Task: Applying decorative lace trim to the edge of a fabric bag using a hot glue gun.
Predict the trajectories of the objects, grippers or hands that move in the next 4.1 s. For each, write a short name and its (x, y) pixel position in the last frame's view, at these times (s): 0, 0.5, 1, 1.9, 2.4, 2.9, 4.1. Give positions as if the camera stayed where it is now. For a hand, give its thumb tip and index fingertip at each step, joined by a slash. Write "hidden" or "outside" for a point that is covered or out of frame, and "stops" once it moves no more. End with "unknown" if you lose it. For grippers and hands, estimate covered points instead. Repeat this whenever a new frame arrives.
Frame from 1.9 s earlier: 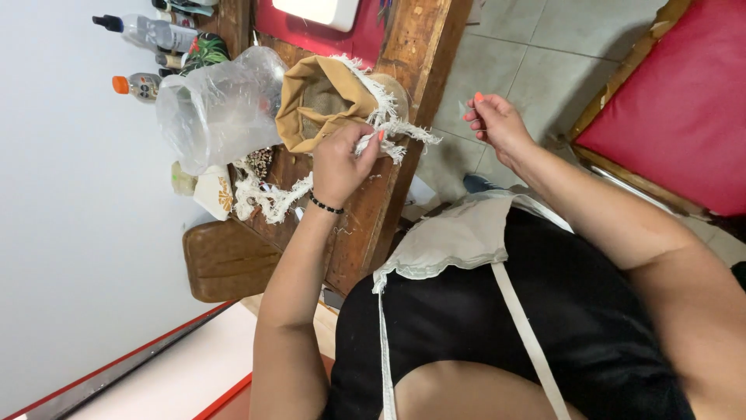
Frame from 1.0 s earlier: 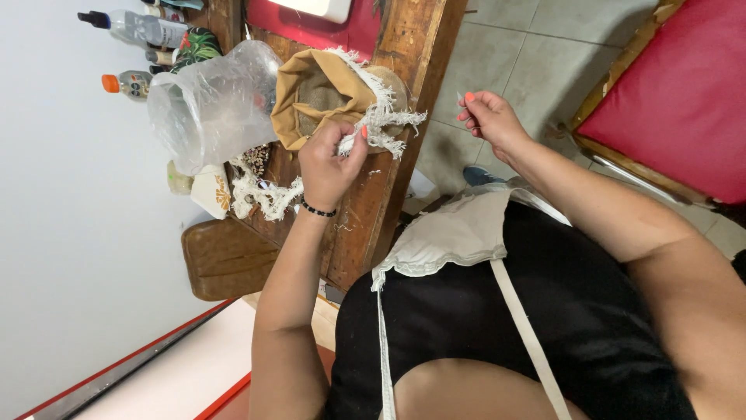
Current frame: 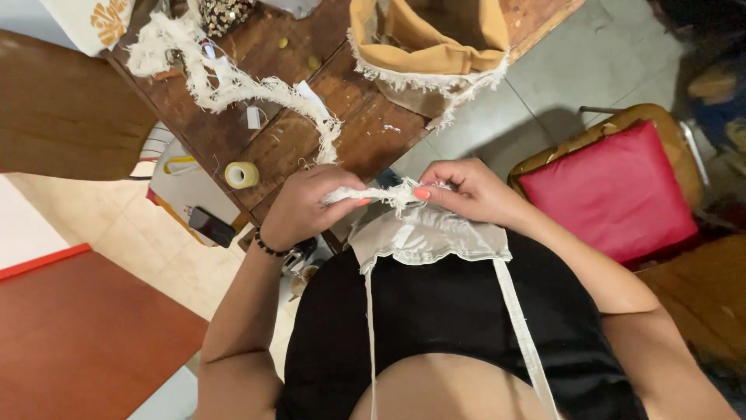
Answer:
tan fabric bag with fringe: (429, 49) (429, 49) (429, 49) (433, 49) (431, 26) (434, 37) (435, 15)
long white fringed lace trim: (251, 93) (230, 102) (238, 113) stops
left hand: (361, 198)/(366, 187) (256, 179)/(261, 176) (334, 117)/(325, 91) (456, 68)/(454, 52) (451, 71)/(447, 67) (465, 86)/(439, 67) (463, 77)/(439, 53)
right hand: (416, 197)/(419, 197) (375, 182)/(366, 174) (438, 148)/(440, 141) (466, 87)/(471, 88) (449, 99)/(454, 110) (416, 165)/(414, 150) (459, 168)/(456, 162)

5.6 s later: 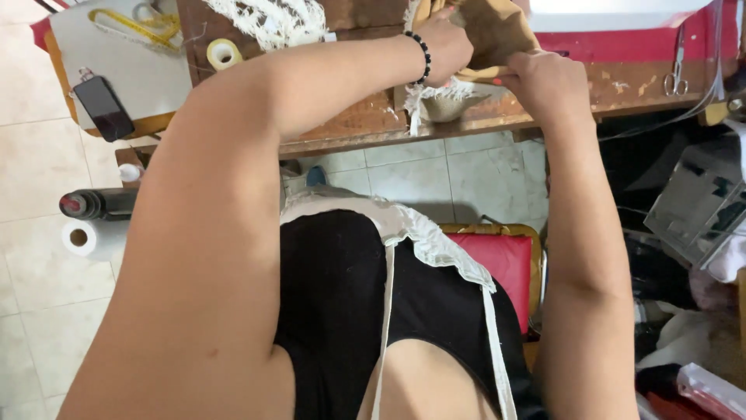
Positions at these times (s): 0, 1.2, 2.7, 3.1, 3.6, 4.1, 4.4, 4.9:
metal scissors: (677, 64) (677, 64) hidden hidden (684, 56) (643, 98) (610, 131) (412, 144)
left hand: (451, 81)/(437, 76) (440, 113)/(431, 112) (421, 98)/(422, 89) (421, 95)/(428, 87) (410, 113)/(412, 101) (427, 88)/(426, 85) (414, 95)/(421, 91) (421, 88)/(418, 96)
right hand: (506, 69)/(523, 77) (416, 120)/(417, 120) (440, 139)/(444, 126) (474, 144)/(479, 134) (671, 93)/(682, 82) (650, 101)/(654, 94) (567, 171)/(563, 184) (412, 192)/(406, 196)

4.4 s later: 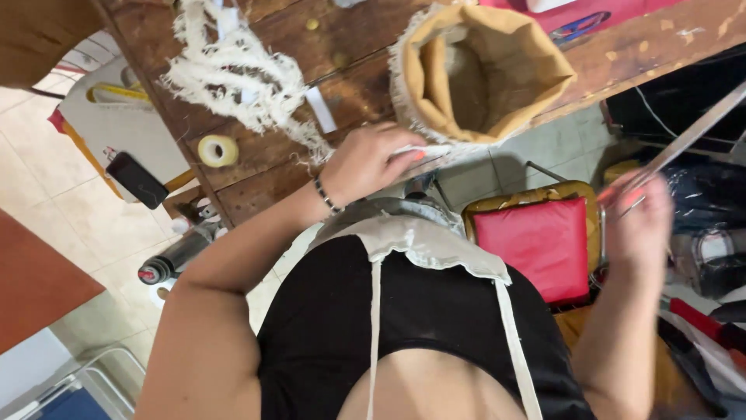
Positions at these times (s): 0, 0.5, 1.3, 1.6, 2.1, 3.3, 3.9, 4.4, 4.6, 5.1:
metal scissors: (674, 149) (426, 213) (438, 193) (438, 191) (438, 182) (559, 140) (577, 53) (570, 58) stops
left hand: (417, 155)/(424, 146) (423, 147)/(423, 146) (417, 156)/(422, 149) (426, 157)/(429, 156) (424, 155)/(428, 153) (434, 152)/(421, 144) (428, 142)/(409, 140) stops
right hand: (620, 176)/(616, 188) (437, 247)/(432, 238) (434, 225)/(431, 216) (432, 224)/(431, 220) (428, 206)/(436, 209) (540, 166)/(543, 158) (573, 79)/(572, 77) (503, 133)/(506, 131) (503, 132)/(504, 134) (465, 166)/(468, 159)

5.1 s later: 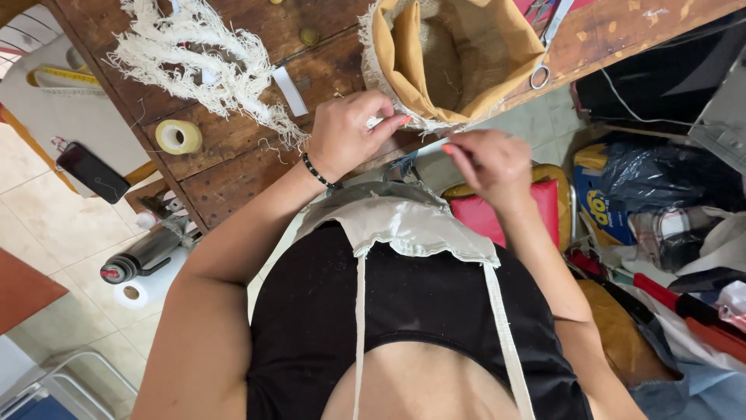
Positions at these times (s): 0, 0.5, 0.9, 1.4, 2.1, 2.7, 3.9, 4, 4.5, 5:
short piece of white lace: (382, 120) (387, 123) (389, 127) (388, 125) (389, 125) (391, 126) (390, 119) (390, 119) (386, 118) (366, 178)
left hand: (407, 119)/(390, 114) (413, 120)/(395, 116) (406, 126)/(395, 120) (402, 126)/(398, 118) (406, 123)/(405, 117) (404, 124)/(404, 119) (410, 116)/(399, 110) (413, 114)/(402, 108) (406, 112)/(394, 107) (355, 188)/(371, 144)
right hand: (445, 146)/(448, 138) (418, 141)/(413, 132) (426, 127)/(427, 125) (431, 130)/(430, 132) (427, 121)/(426, 122) (437, 124)/(436, 124) (436, 130)/(438, 124) (433, 132)/(434, 127) (449, 136)/(455, 131) (393, 187)/(389, 167)

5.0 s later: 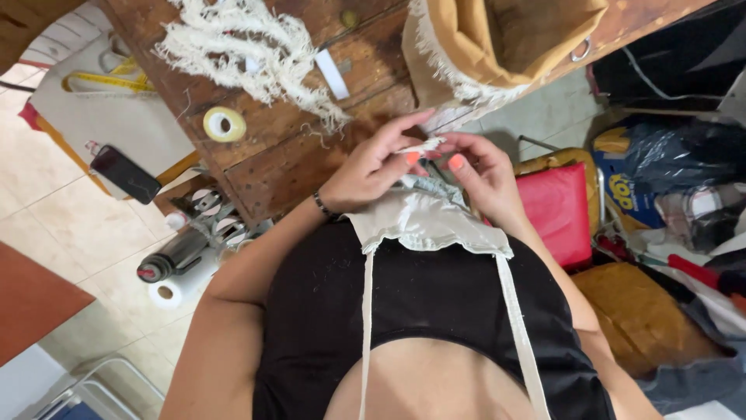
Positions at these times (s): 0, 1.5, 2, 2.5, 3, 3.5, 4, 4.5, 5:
short piece of white lace: (424, 146) (466, 102) (462, 99) (463, 103) (465, 149) (422, 196) (427, 182) (406, 162) (403, 173)
left hand: (413, 157)/(430, 110) (465, 97)/(466, 78) (454, 88)/(442, 73) (458, 93)/(443, 78) (459, 157)/(456, 128) (405, 183)/(423, 170) (406, 199)/(409, 192) (392, 166)/(397, 162) (397, 186)/(396, 169)
right hand: (447, 157)/(441, 139) (486, 110)/(484, 108) (454, 135)/(460, 127) (456, 137)/(459, 133) (465, 164)/(496, 136) (432, 194)/(433, 205) (466, 218)/(445, 138) (453, 170)/(454, 151) (400, 174)/(401, 164)

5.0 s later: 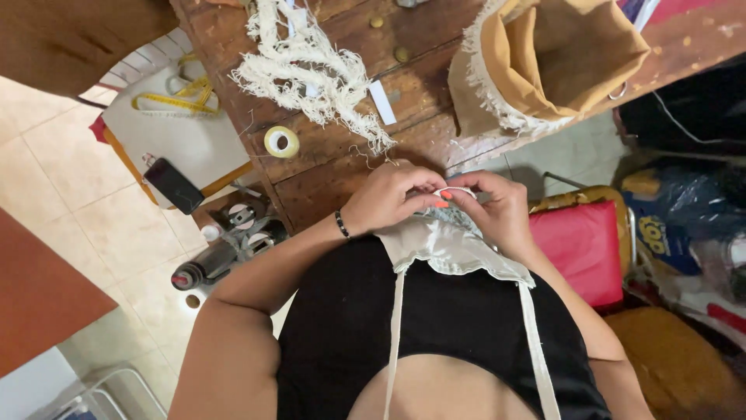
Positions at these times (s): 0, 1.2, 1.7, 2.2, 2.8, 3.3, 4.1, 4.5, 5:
short piece of white lace: (450, 191) (375, 161) (447, 170) (498, 156) (513, 140) (510, 136) (470, 171) (413, 172) (376, 128)
round olive-brass button: (402, 55) (390, 156) (432, 168) (497, 128) (490, 112) (485, 107) (452, 162) (414, 166) (376, 132)
left hand: (444, 203)/(444, 187) (375, 149)/(384, 142) (437, 185)/(442, 164) (517, 156)/(534, 140) (512, 137)/(517, 125) (504, 126)/(494, 109) (462, 170)/(446, 156) (414, 178)/(406, 159) (368, 135)/(361, 128)
right hand: (446, 193)/(448, 183) (388, 162)/(389, 146) (452, 182)/(464, 171) (499, 153)/(502, 144) (522, 147)/(526, 137) (506, 149)/(512, 141) (483, 182)/(500, 170) (419, 174)/(421, 161) (400, 106)/(405, 102)

